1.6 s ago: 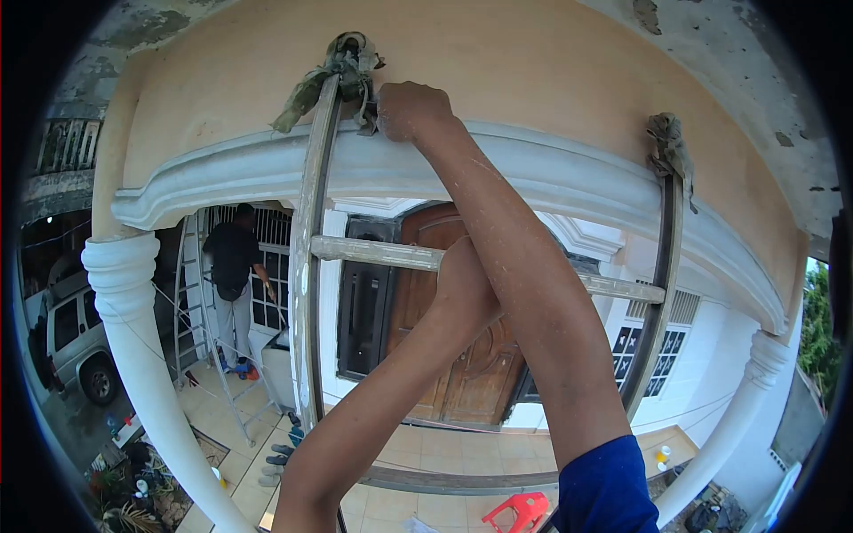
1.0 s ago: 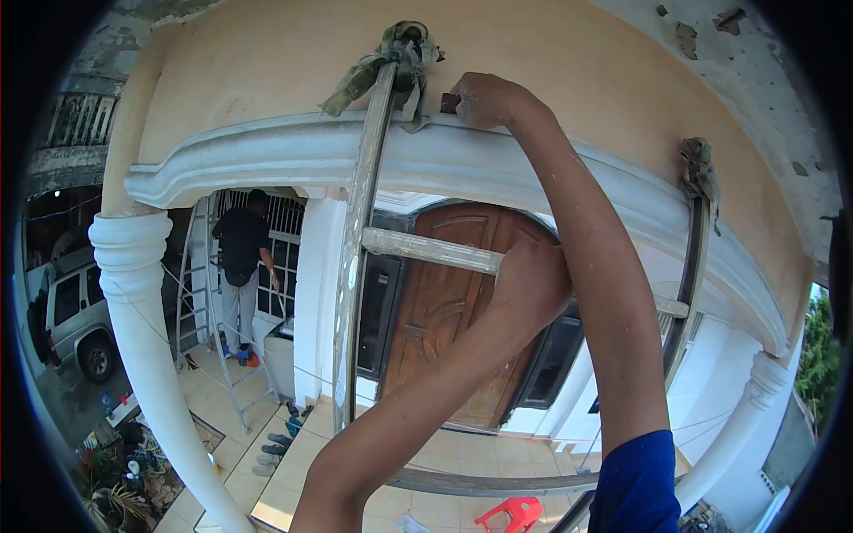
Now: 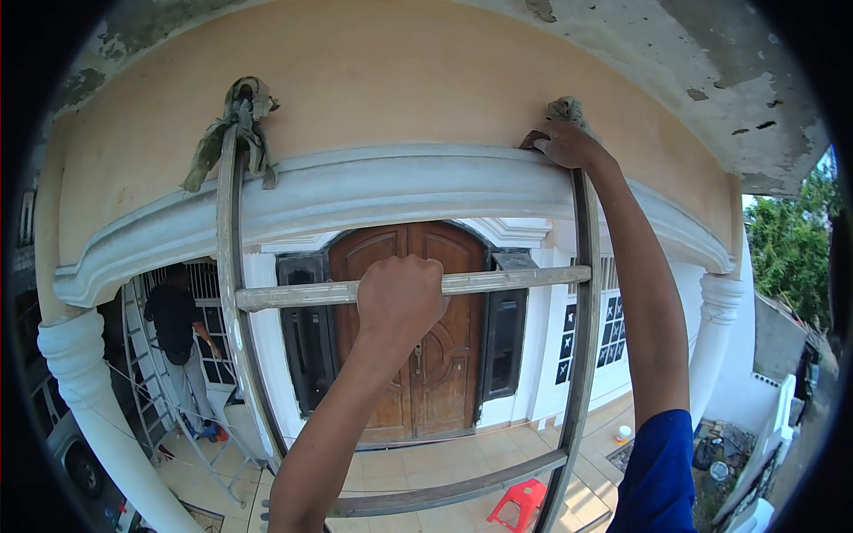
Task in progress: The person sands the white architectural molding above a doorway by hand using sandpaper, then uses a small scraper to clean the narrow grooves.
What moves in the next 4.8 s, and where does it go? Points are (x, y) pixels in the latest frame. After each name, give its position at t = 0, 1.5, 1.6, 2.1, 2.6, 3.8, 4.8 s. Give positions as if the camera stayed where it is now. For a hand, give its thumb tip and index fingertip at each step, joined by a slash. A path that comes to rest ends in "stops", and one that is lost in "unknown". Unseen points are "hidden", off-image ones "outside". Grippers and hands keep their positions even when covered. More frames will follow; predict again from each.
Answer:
folded piece of sandpaper: (533, 141) (530, 159) (515, 158) (524, 158) (444, 152) (300, 162) (510, 151)
right hand: (529, 147)/(513, 137) (540, 163)/(526, 159) (525, 164)/(513, 157) (530, 161)/(519, 158) (456, 156)/(447, 152) (298, 157)/(291, 157) (518, 154)/(511, 146)

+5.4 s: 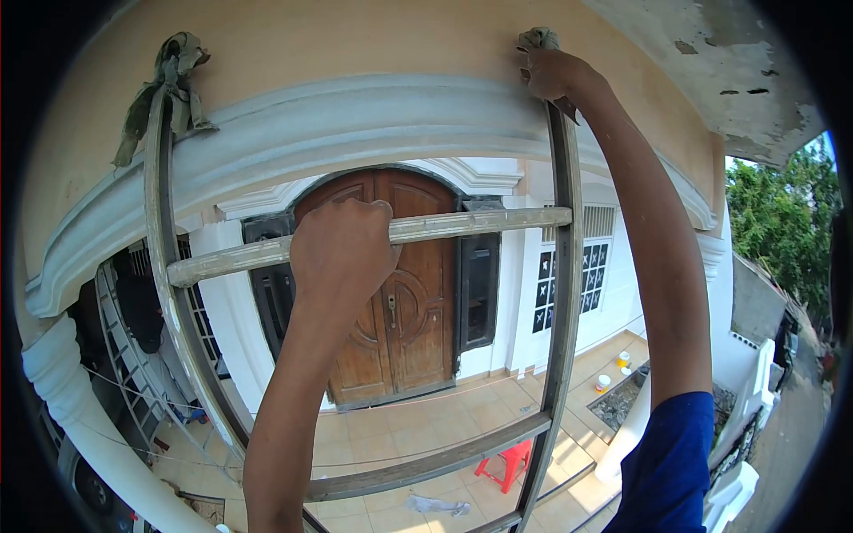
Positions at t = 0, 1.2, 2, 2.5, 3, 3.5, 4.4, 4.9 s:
folded piece of sandpaper: (562, 104) (486, 177) (501, 204) (504, 204) (506, 207) (504, 205) (499, 206) (494, 206)
right hand: (535, 84)/(528, 84) (511, 190)/(481, 170) (502, 214)/(501, 199) (503, 216)/(500, 207) (505, 215)/(503, 206) (504, 211)/(502, 205) (504, 219)/(504, 204) (506, 224)/(507, 203)

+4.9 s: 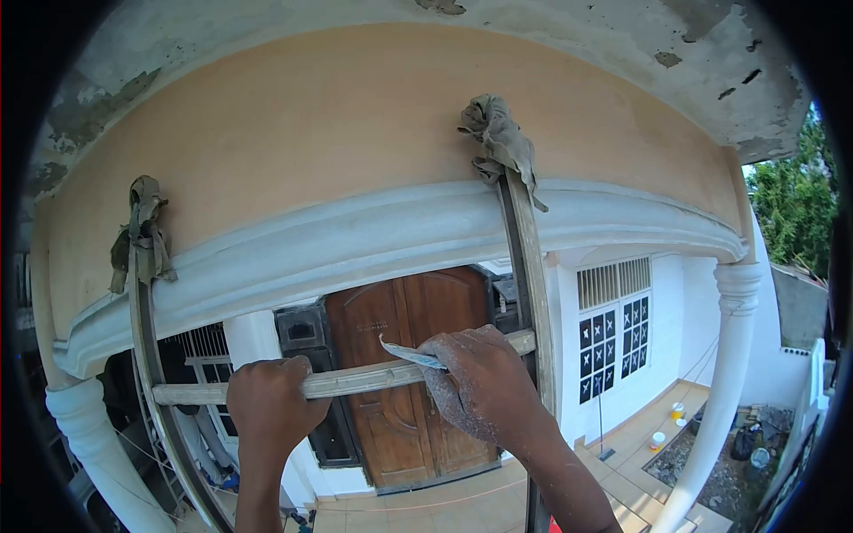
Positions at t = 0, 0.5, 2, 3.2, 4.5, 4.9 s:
folded piece of sandpaper: (414, 354) (419, 348) (543, 198) (532, 189) hidden hidden
left hand: (321, 386)/(299, 385) (313, 383)/(296, 372) (316, 380)/(299, 375) (312, 385)/(300, 365) (319, 382)/(298, 356) (452, 382)/(436, 344)
right hand: (433, 372)/(429, 349) (437, 366)/(436, 343) (574, 209)/(551, 190) (548, 202)/(533, 198) (545, 222)/(534, 206) (552, 238)/(540, 222)

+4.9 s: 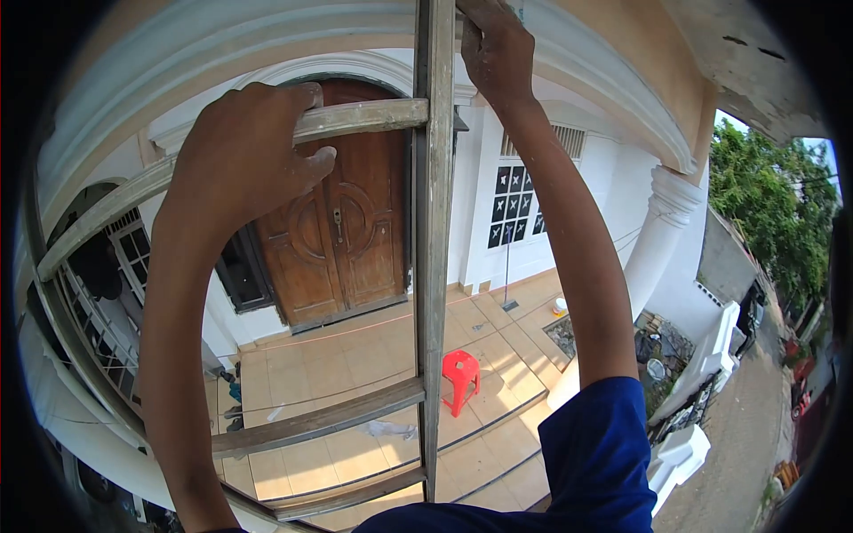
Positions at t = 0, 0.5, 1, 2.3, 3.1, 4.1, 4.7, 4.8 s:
folded piece of sandpaper: hidden (463, 79) outside (631, 46) (644, 80) (646, 78) (644, 105) (620, 95)
left hand: (309, 156)/(296, 110) (370, 124)/(376, 122) (386, 125)/(390, 112) (388, 128)/(379, 99) (382, 124)/(364, 88) (374, 120)/(352, 86) (377, 121)/(353, 87) (383, 121)/(357, 87)
right hand: (473, 17)/outside (465, 52)/(445, 27) outside (631, 57)/(620, 43) (647, 85)/(643, 76) (637, 86)/(644, 69) (633, 111)/(636, 106) (621, 114)/(621, 100)

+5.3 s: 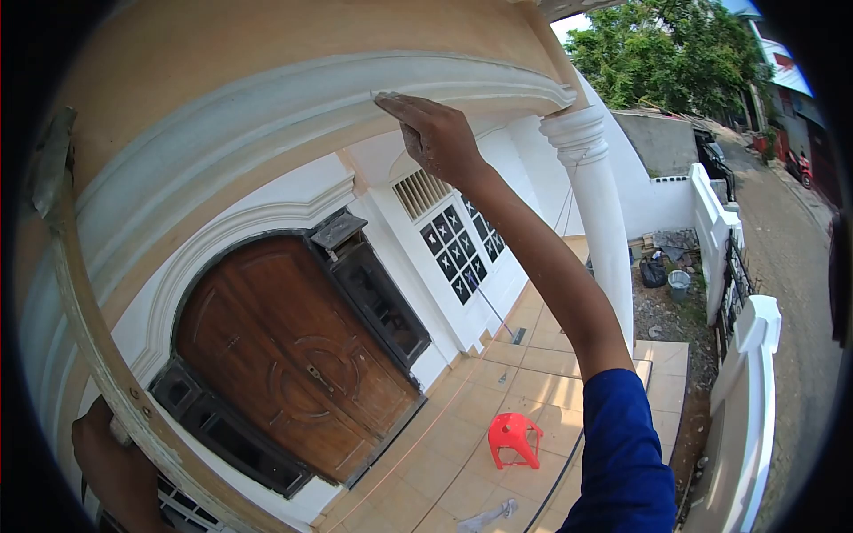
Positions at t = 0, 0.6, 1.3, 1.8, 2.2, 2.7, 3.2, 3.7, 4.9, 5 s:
folded piece of sandpaper: (384, 99) (448, 91) (408, 102) (433, 93) (395, 101) (231, 147) (252, 163) (209, 193) (225, 188) (196, 207)
left hand: (140, 421)/(108, 402) (137, 436)/(93, 377) (131, 391)/(65, 323) (138, 303)/(142, 197) (178, 206)/(210, 100) (180, 148)/(200, 106) (180, 167)/(204, 105) (174, 180)/(201, 109) (189, 176)/(209, 108) (192, 173)/(212, 105)
right hand: (422, 105)/(410, 80) (436, 99)/(439, 84) (414, 124)/(407, 102) (417, 103)/(418, 88) (366, 126)/(366, 102) (223, 192)/(205, 164) (261, 194)/(239, 177) (227, 215)/(200, 201) (239, 204)/(212, 198) (219, 219)/(189, 216)

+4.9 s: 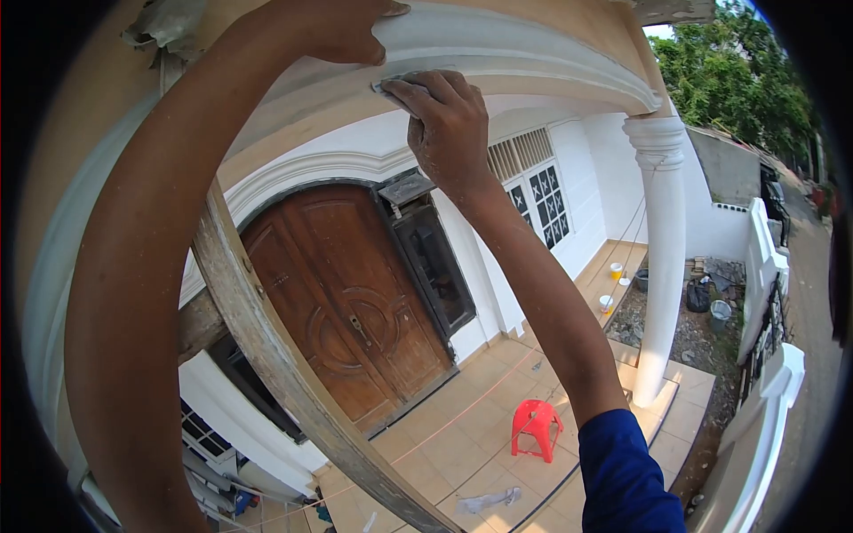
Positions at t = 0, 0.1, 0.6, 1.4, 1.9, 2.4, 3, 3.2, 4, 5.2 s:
folded piece of sandpaper: (395, 89) (360, 98) (432, 81) (547, 78) (552, 75) (566, 69) (499, 70) (544, 53) (430, 19) hidden
left hand: (371, 61)/(395, 11) (376, 60)/(399, 10) (367, 50)/(393, 7) (355, 80)/(412, 7) (352, 81)/(410, 7) (352, 82)/(412, 7) (371, 55)/(402, 7) (385, 27)/(390, 3) outside unknown
right hand: (403, 110)/(378, 95) (381, 117)/(351, 103) (439, 103)/(419, 84) (556, 93)/(548, 75) (549, 90)/(549, 93) (562, 84)/(561, 75) (495, 102)/(492, 77) (552, 73)/(558, 51) (421, 43)/(400, 16) (478, 516)/(467, 506)

